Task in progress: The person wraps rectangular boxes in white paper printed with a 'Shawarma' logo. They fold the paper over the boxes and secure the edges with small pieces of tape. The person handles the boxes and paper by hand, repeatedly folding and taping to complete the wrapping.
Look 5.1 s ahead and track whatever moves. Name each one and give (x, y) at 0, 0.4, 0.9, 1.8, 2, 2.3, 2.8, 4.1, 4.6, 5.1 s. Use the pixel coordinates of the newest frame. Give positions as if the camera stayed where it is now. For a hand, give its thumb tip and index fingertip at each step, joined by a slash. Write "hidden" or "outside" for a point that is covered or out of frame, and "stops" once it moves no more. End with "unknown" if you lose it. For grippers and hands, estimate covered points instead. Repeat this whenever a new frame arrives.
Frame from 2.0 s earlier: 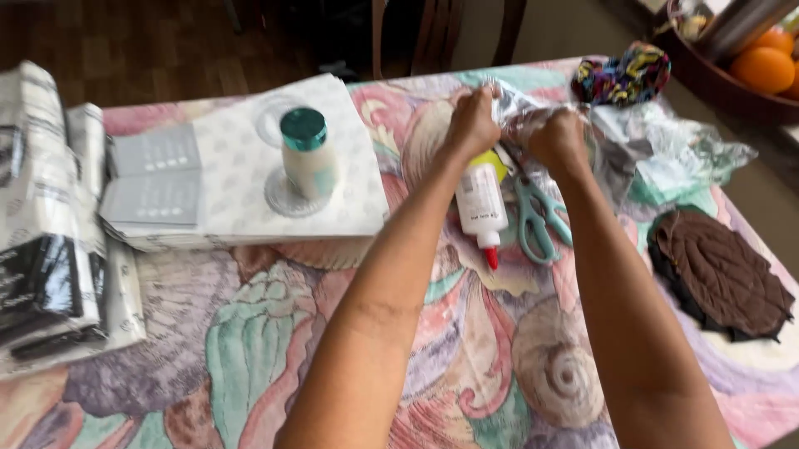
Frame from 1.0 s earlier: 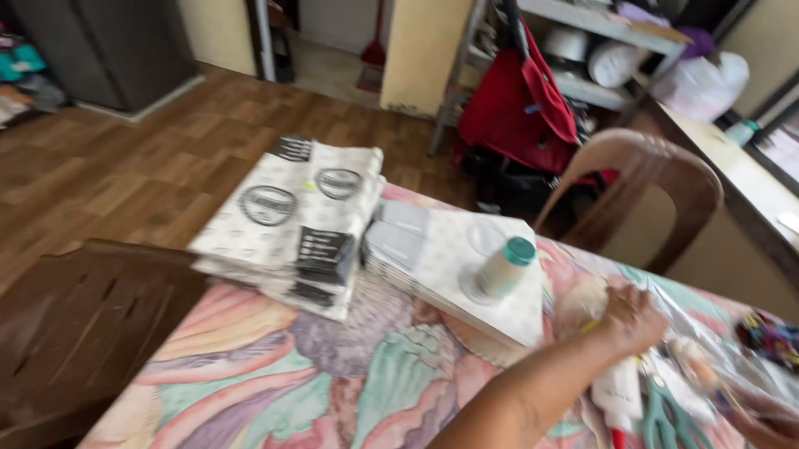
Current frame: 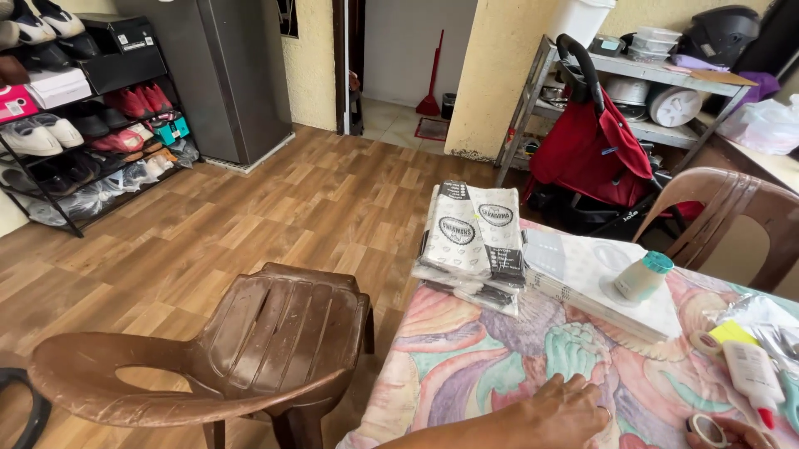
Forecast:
small bottle with teal cap: (642, 277) (642, 277) (642, 277) (731, 321) (736, 324) (764, 333) (726, 361) stops
stack of white and grey shawarma wrappers: (597, 281) (597, 281) (597, 281) (597, 281) (603, 275) (603, 273) (606, 273) (612, 276) (693, 296) (724, 411)
left hand: outside/(588, 423) (602, 448)/(593, 416) (591, 445)/(587, 414) (583, 302)/(576, 291) (589, 303)/(581, 286) (595, 308)/(586, 288) (612, 313)/(598, 291) (620, 291)/(599, 279) (625, 311)/(576, 307) (605, 383)/(559, 332)

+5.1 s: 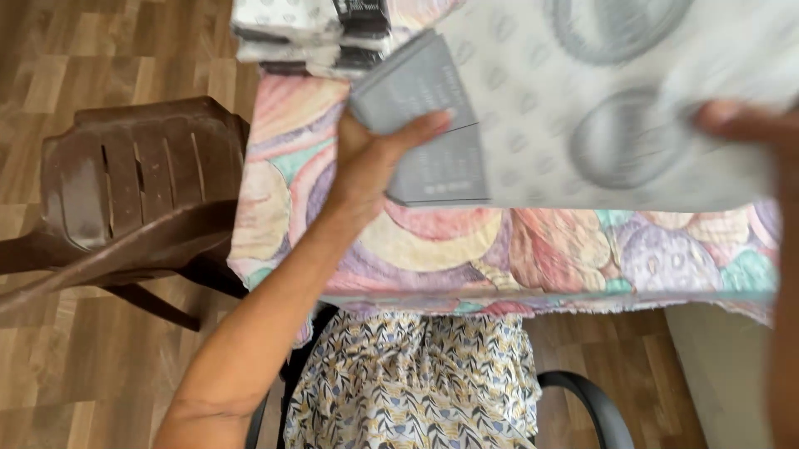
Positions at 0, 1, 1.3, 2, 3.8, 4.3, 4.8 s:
stack of white and grey shawarma wrappers: (574, 106) (512, 173) (500, 173) (478, 200) (504, 198) stops
left hand: (454, 119)/(411, 76) (400, 217)/(354, 159) (400, 199)/(348, 133) (455, 267)/(436, 222) (387, 290)/(389, 296) (320, 305)/(352, 265) (422, 265)/(414, 272)
right hand: (674, 134)/(687, 58) (553, 220)/(581, 149) (572, 202)/(583, 158) (542, 196)/(572, 191) unknown

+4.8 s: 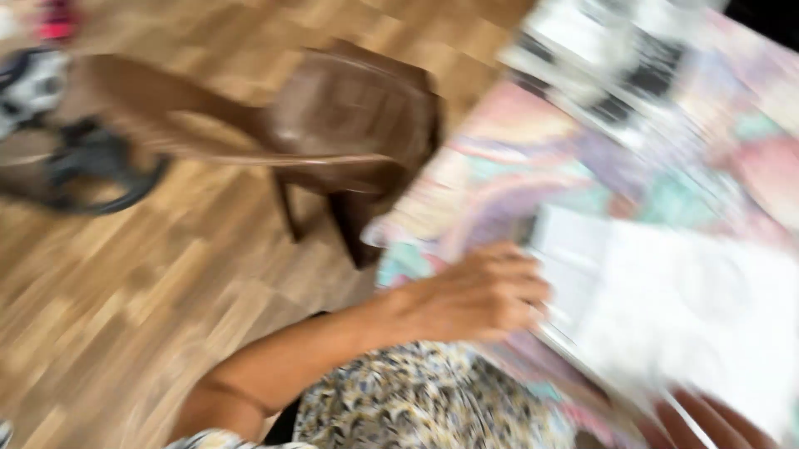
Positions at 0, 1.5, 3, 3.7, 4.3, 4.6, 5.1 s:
left hand: (531, 317)/(518, 319) (561, 328)/(561, 318) (565, 331)/(559, 309) (573, 312)/(559, 306) (574, 320)/(559, 306) (564, 324)/(562, 307) (562, 327)/(567, 310)
right hand: (654, 422)/(654, 387) (643, 392)/(654, 382) (662, 382)/(660, 384) (674, 375)/(670, 392) (623, 352)/(621, 347) (612, 364)/(621, 351) (616, 366)/(622, 353)

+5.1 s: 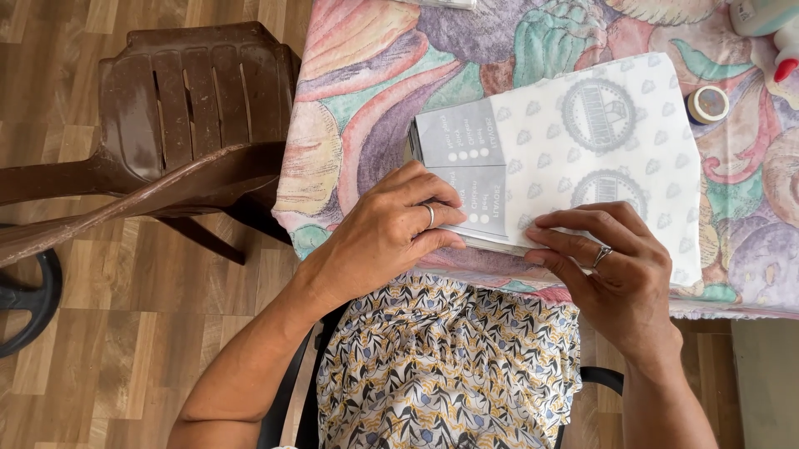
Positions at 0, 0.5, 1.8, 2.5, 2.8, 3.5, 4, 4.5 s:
left hand: (466, 240)/(463, 221) (468, 219)/(455, 219) (447, 227)/(429, 221) (448, 210)/(432, 214) (446, 205)/(430, 212) (475, 238)/(482, 227) (487, 303)/(520, 240) (443, 233)/(564, 236)
right hand: (531, 249)/(531, 235) (524, 239)/(530, 227) (521, 237)/(516, 235) (520, 234)/(527, 234) (514, 233)/(520, 231) (567, 240)/(572, 239) (573, 242)/(581, 242) (625, 256)/(618, 251)

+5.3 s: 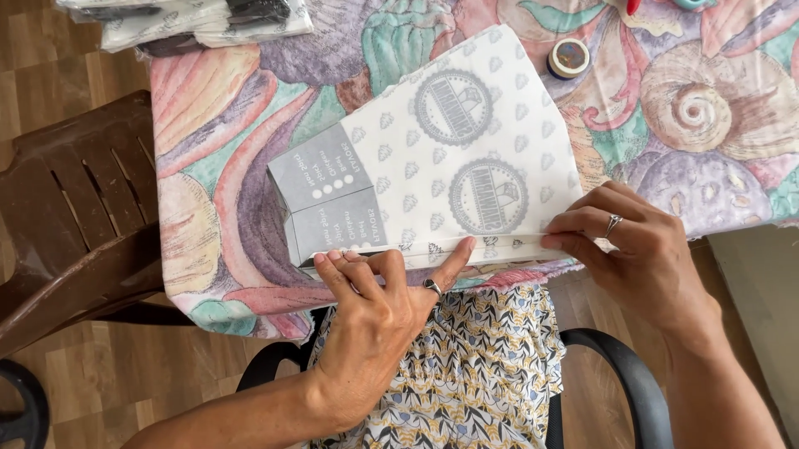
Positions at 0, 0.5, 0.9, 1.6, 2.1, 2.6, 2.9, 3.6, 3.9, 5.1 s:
small tape roll with dark centre: (568, 59) (568, 59) (568, 59) (531, 227) (585, 234) (531, 235) (596, 236) (426, 258) (373, 256) (271, 245)
single shawarma wrapper sheet: (432, 162) (435, 160) (435, 160) (417, 164) (417, 165) (416, 164) (414, 168) (413, 171) (404, 181) (434, 172)
left hand: (363, 271)/(478, 242) (364, 264)/(481, 240) (359, 270)/(479, 240) (378, 265)/(473, 235) (372, 265)/(477, 233) (390, 262)/(474, 229) (385, 267)/(473, 232) (368, 264)/(378, 250) (401, 283)/(389, 249) (315, 256)/(287, 241)
right hand: (548, 238)/(549, 235) (542, 235)/(554, 223) (607, 137)/(616, 131) (533, 260)/(530, 232) (570, 262)/(575, 237) (527, 268)/(531, 243) (584, 261)/(593, 231) (427, 289)/(421, 234) (390, 284)/(389, 211) (465, 270)/(461, 256)

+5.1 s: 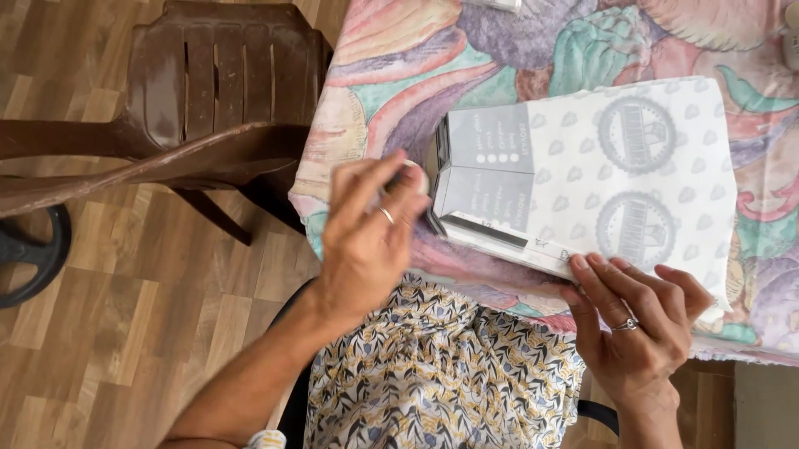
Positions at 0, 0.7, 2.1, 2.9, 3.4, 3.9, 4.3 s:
small tape roll with dark centre: (411, 182) (394, 172) stops
single shawarma wrapper sheet: (584, 180) (589, 178) (702, 67) (596, 163) (597, 170) (600, 168) (605, 166)
left hand: (440, 209)/(441, 183) (432, 224)/(449, 206) (521, 267)/(524, 249) (562, 271)/(526, 213) (564, 261)/(510, 242) (558, 265)/(526, 206) (564, 270)/(536, 205)
right hand: (569, 283)/(575, 267) (599, 259)/(574, 258) (678, 237)/(675, 224) (608, 76)/(604, 68) (586, 208)/(581, 208) (645, 145)/(642, 149) (569, 149)/(627, 75)

